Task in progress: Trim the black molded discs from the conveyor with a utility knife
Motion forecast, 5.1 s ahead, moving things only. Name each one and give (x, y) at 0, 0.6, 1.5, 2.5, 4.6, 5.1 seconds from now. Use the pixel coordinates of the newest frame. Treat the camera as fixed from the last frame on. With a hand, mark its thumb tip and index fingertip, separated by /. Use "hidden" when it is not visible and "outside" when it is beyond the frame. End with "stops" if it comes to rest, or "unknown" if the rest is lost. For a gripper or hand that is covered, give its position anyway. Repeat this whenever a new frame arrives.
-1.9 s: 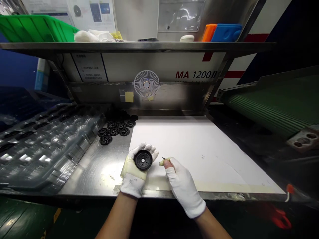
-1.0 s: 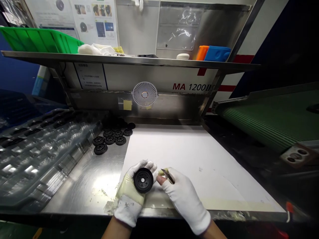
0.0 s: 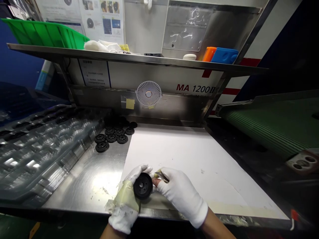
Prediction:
utility knife: (164, 177) (172, 170) (161, 192) (205, 166) (307, 94) (163, 162)
black molded disc: (143, 186) (142, 188) (142, 187) (143, 186) hidden (117, 143)
left hand: (148, 179)/(144, 166) (144, 189)/(147, 168) (143, 189)/(146, 167) (134, 178)/(143, 161) unknown
right hand: (154, 178)/(159, 186) (171, 174)/(170, 176) (157, 191)/(164, 201) (200, 172)/(209, 162) (313, 95)/(301, 101) (163, 169)/(162, 171)

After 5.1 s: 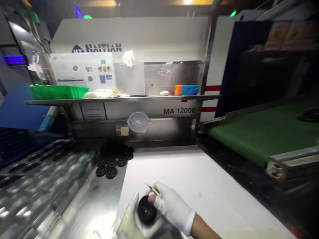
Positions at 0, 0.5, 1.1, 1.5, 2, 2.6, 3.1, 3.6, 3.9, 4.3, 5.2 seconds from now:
utility knife: (154, 191) (150, 211) (143, 226) (148, 212) (147, 217) (145, 220) (147, 216) (147, 217) (142, 222) (141, 223) (146, 222)
black molded disc: (147, 210) (130, 212) (136, 209) (136, 213) (136, 212) (135, 211) (135, 211) (136, 211) (137, 207) (137, 209) (137, 214)
right hand: (153, 198)/(153, 201) (153, 211)/(152, 222) (146, 222)/(146, 233) (150, 214)/(151, 224) (149, 217)/(148, 224) (148, 221)/(147, 228) (149, 219)/(147, 222) (149, 220)/(148, 224) (145, 224)/(143, 230) (146, 226)/(144, 234) (150, 225)/(148, 226)

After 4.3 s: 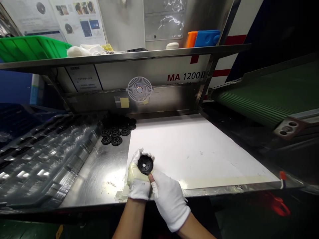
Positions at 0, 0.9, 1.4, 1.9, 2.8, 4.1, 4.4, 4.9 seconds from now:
utility knife: (150, 174) (154, 173) (156, 171) (151, 177) (157, 173) hidden (174, 180) (164, 186)
black molded disc: (145, 165) (145, 168) (146, 170) (146, 167) (146, 170) (155, 178) (154, 181) (150, 176)
left hand: (142, 152)/(141, 150) (143, 153)/(143, 153) (142, 155)/(141, 153) (142, 154)/(141, 152) (144, 157)/(146, 154) (152, 159)/(154, 159) (151, 161)/(153, 162) (145, 160)/(146, 161)
right hand: (154, 175)/(153, 180) (157, 175)/(155, 176) (157, 176)/(156, 181) (154, 178)/(153, 182) (159, 176)/(158, 179) (193, 190)/(185, 185) (173, 181)/(173, 184) (165, 188)/(165, 189)

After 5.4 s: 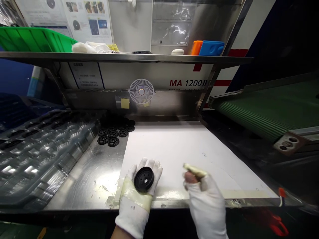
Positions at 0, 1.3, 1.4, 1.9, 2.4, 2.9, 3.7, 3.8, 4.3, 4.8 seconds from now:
utility knife: (195, 174) (163, 185) (160, 189) (157, 191) (164, 186) (156, 201) (193, 172) (199, 174) (204, 188) (212, 211)
black molded disc: (144, 180) (140, 185) (139, 185) (139, 185) (142, 189) (143, 191) (142, 191) (142, 192) (138, 193) (147, 191)
left hand: (152, 173)/(145, 160) (146, 198)/(139, 187) (144, 198)/(139, 187) (144, 195)/(140, 185) (146, 188)/(147, 197) (145, 187)/(148, 194) (131, 197)/(141, 168) (131, 200)/(141, 169) (135, 173)/(139, 172) (144, 171)/(147, 167)
right hand: (186, 172)/(184, 166) (163, 195)/(153, 182) (161, 197)/(150, 186) (161, 197)/(149, 186) (168, 190)/(160, 181) (167, 204)/(153, 208) (196, 168)/(193, 157) (199, 170)/(196, 158) unknown

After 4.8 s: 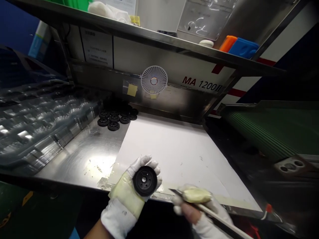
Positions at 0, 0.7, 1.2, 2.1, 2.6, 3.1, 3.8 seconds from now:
utility knife: (212, 214) (189, 204) (184, 201) (179, 200) (178, 199) (176, 198) (179, 201)
black molded disc: (145, 181) (142, 187) (139, 191) (135, 189) stops
left hand: (145, 160)/(148, 157) (141, 166)/(146, 165) (139, 167)/(146, 170) (136, 168)/(144, 173) stops
right hand: (182, 199)/(187, 190) (158, 183)/(157, 187) (154, 185)/(154, 188) (152, 185)/(151, 189) stops

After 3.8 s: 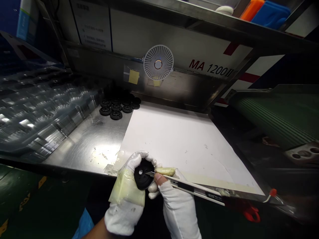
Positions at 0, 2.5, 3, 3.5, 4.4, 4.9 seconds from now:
utility knife: (186, 187) hidden (194, 133) (164, 150) (148, 162) (147, 158)
black molded disc: (144, 174) hidden (99, 114) stops
black molded disc: hidden hidden (189, 147) (142, 147) (143, 152) (143, 148)
left hand: (140, 156)/(148, 159) (112, 113)/(115, 110) (153, 136)/(157, 135) (141, 136)/(140, 133) (144, 137)/(144, 135) (141, 135)/(141, 128)

